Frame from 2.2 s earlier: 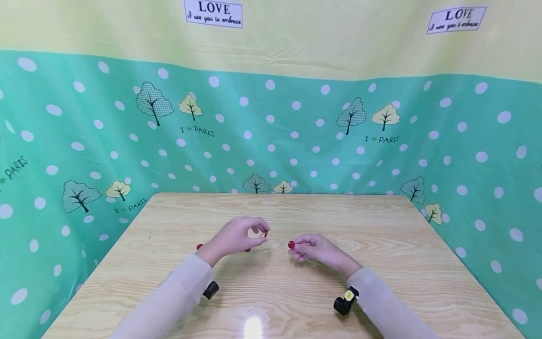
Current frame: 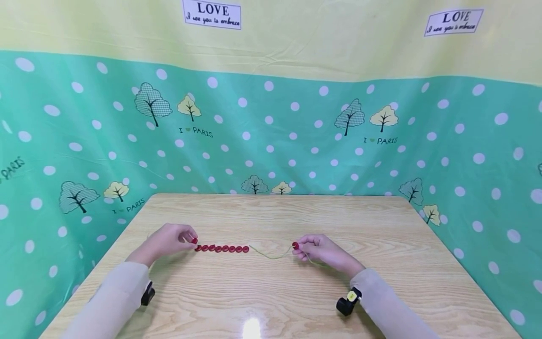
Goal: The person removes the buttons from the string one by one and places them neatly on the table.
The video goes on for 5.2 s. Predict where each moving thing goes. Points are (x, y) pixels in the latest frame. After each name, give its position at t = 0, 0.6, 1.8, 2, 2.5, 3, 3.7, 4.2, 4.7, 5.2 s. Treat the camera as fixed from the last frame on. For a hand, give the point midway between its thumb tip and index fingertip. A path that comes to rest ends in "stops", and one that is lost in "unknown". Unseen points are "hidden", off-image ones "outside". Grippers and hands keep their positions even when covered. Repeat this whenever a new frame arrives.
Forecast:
red button: (296, 246) (295, 245) (294, 246) (293, 246) (291, 246) (289, 245) (282, 242) (272, 238) (261, 234) (246, 227)
thin green string: (274, 257) (275, 257) (275, 258) (274, 258) (276, 258) (283, 256) (289, 246) (288, 245) (290, 244) (294, 244)
left hand: (190, 246) (187, 253) (220, 241) (232, 242) (273, 246) (289, 249) (282, 246) (272, 241) (261, 237) (245, 230)

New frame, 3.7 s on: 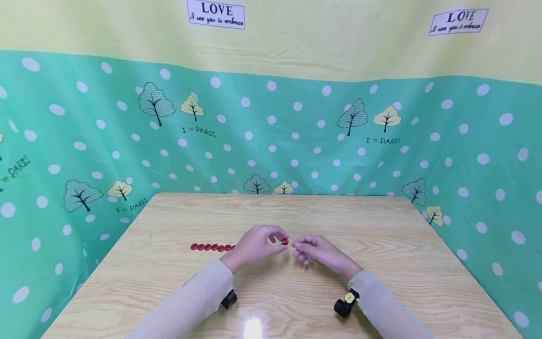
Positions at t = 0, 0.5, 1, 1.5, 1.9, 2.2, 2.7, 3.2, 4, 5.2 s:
red button: (285, 242) (275, 238) (264, 233) (249, 226) (236, 223) (230, 223) (213, 223) (193, 232) (186, 246) (187, 246)
thin green string: (291, 246) (290, 244) (293, 244) (297, 244) (298, 245) (301, 245) (303, 248) (304, 248) (304, 249) (300, 254)
left hand: (284, 246) (275, 241) (263, 237) (248, 230) (235, 226) (229, 226) (210, 227) (191, 235) (183, 251) (185, 249)
right hand: (291, 249) (295, 249) (301, 248) (306, 249) stops

